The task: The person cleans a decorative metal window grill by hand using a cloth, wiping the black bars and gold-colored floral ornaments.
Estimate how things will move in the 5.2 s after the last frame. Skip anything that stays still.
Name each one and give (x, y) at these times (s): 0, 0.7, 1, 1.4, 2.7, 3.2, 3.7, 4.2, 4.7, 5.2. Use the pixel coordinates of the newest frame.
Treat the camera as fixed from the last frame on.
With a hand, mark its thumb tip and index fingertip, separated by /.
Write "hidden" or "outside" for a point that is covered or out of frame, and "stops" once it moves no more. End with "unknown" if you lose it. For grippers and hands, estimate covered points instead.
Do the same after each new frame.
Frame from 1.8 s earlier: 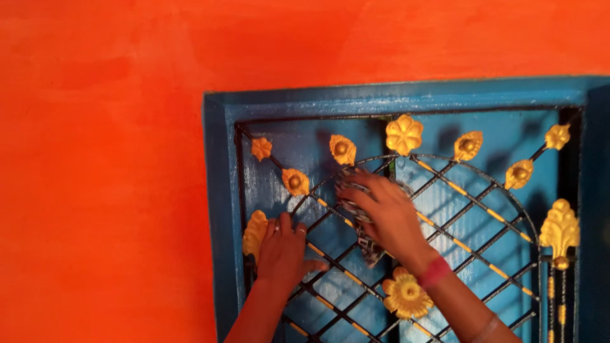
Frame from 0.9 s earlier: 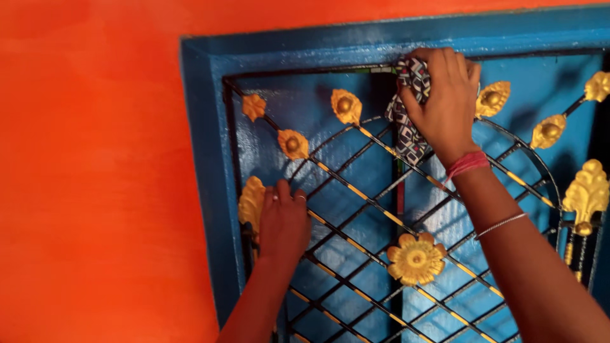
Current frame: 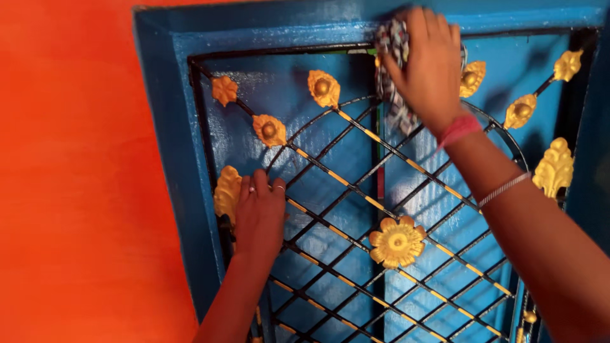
black and white patterned cloth: (396, 72) (393, 67) (388, 102) (390, 103) (462, 102) (464, 86) (504, 150) (507, 129) (507, 113) (516, 155)
left hand: (275, 211)/(276, 187) (266, 204)/(275, 184) (300, 210)/(285, 173) (334, 206)/(346, 148) (323, 207)/(325, 164) (317, 197)/(324, 164) (315, 187)/(321, 164) (317, 184)/(324, 161) (321, 178)/(325, 159) (317, 181)/(323, 160)
right hand: (384, 50)/(403, 25) (381, 46)/(400, 23) (380, 107)/(384, 71) (380, 110)/(388, 73) (456, 77)/(484, 61) (462, 53)/(491, 36) (504, 149)/(508, 118) (513, 105)/(524, 85) (510, 90)/(536, 68) (510, 145)/(535, 114)

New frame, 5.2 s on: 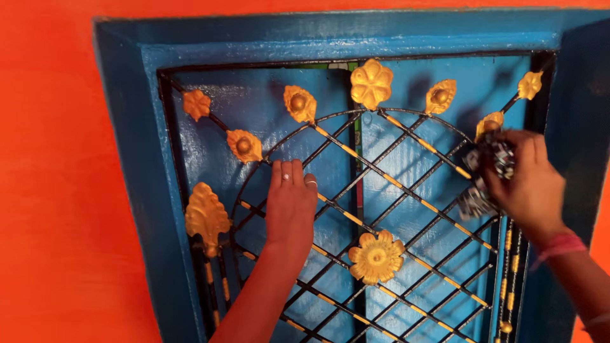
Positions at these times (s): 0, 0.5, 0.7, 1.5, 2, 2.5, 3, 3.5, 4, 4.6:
black and white patterned cloth: (488, 171) (508, 111) (505, 112) (593, 198) (513, 193) (516, 279) (510, 254) (516, 329) (388, 207) (388, 206)
left hand: (296, 198)/(301, 176) (301, 195)/(304, 178) (301, 193)/(304, 178) (299, 213)/(306, 174) (297, 218)/(304, 177) (297, 196)/(304, 176) (299, 217)/(306, 178) (299, 195)/(302, 176) stops
right hand: (482, 161)/(503, 132) (506, 94)/(524, 81) (507, 93)/(526, 81) (609, 150)/(595, 157) (502, 182)/(520, 166) (507, 270)/(525, 247) (506, 239)/(527, 236) (508, 316)/(518, 304) (376, 188)/(395, 166) (371, 176)/(386, 163)

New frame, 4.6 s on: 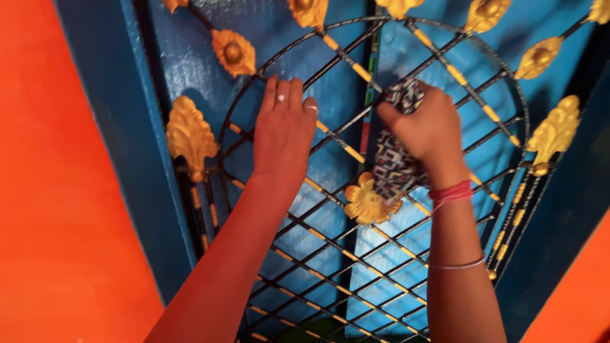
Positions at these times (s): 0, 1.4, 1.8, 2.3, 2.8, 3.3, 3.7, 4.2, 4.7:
black and white patterned cloth: (396, 145) (441, 236) (455, 244) (398, 224) (525, 196) (532, 187) (502, 260) (535, 183) (528, 215)
left hand: (299, 119)/(303, 99) (299, 120)/(302, 104) (299, 118)/(302, 99) (303, 116)/(305, 101) (295, 138)/(305, 103) (296, 130)/(304, 102) (297, 120)/(301, 101) (302, 116)/(305, 100) (301, 121)/(302, 102)
right hand: (383, 108)/(402, 95) (440, 256)/(449, 225) (466, 217)/(498, 213) (385, 226)/(414, 204) (553, 197)/(568, 169) (509, 196)/(537, 170) (496, 271)/(512, 243) (517, 193)/(545, 164) (509, 222)/(543, 201)

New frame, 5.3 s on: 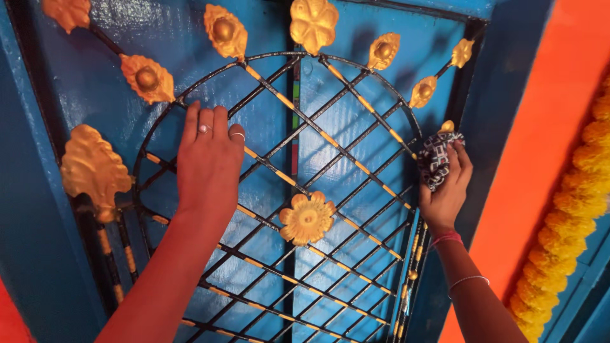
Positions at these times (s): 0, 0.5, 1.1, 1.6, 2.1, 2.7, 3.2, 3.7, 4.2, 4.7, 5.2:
black and white patterned cloth: (437, 157) (436, 157) (437, 160) (436, 160) (437, 161) (431, 191) (419, 290) (277, 118) (312, 144) (343, 163) (407, 220)
left hand: (226, 145)/(230, 127) (227, 143)/(229, 129) (226, 145)/(229, 127) (227, 145)/(231, 128) (316, 202)/(292, 168) (314, 185)/(292, 170) (308, 182)/(292, 176) (308, 190)/(288, 167) (305, 187)/(289, 171) (305, 184)/(291, 175) (305, 183)/(291, 177)
right hand: (426, 174)/(450, 144) (425, 174)/(445, 147) (429, 179)/(443, 150) (427, 181)/(445, 152) (428, 181)/(441, 155) (423, 214)/(430, 186) (434, 314)/(421, 273) (280, 138)/(277, 91) (311, 152)/(320, 121) (346, 165)/(351, 143) (407, 228)/(417, 209)

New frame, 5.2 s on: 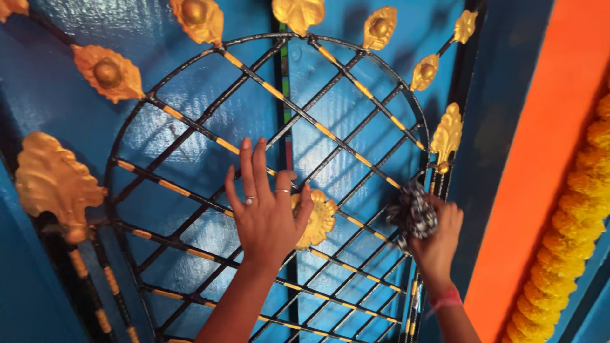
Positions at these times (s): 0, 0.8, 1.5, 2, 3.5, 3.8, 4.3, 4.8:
black and white patterned cloth: (415, 214) (403, 155) (409, 175) (470, 129) (428, 254) (417, 202) (412, 250) (397, 263)
left hand: (305, 182)/(288, 176) (303, 184)/(288, 176) (306, 195)/(293, 180) (309, 206)/(300, 178) stops
right hand: (415, 223)/(425, 202) (390, 172)/(411, 139) (403, 188)/(414, 157) (461, 128)/(471, 111) (425, 264)/(432, 231) (411, 207)/(422, 172) (419, 259)/(407, 221) (401, 263)/(390, 224)

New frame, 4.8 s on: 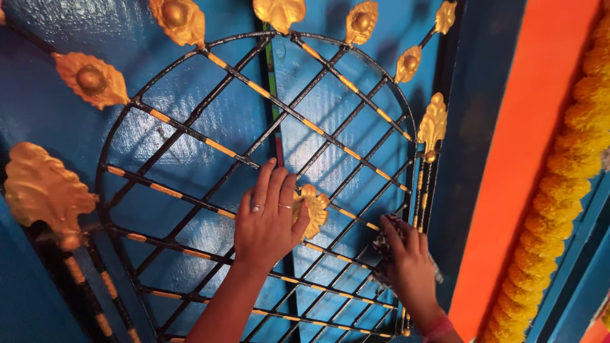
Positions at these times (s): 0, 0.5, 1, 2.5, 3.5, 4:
black and white patterned cloth: (390, 252) (395, 258) (370, 245) (405, 218) (315, 229) (345, 284)
left hand: (303, 201)/(290, 174) (301, 202)/(288, 175) (303, 202)/(291, 174) (302, 201)/(289, 175) (301, 204)/(290, 173) (333, 233)/(298, 206)
right hand: (394, 251)/(381, 215) (404, 244)/(393, 207) (384, 249)/(365, 206) (413, 193)/(406, 163) (314, 224)/(316, 188) (357, 278)/(358, 253)

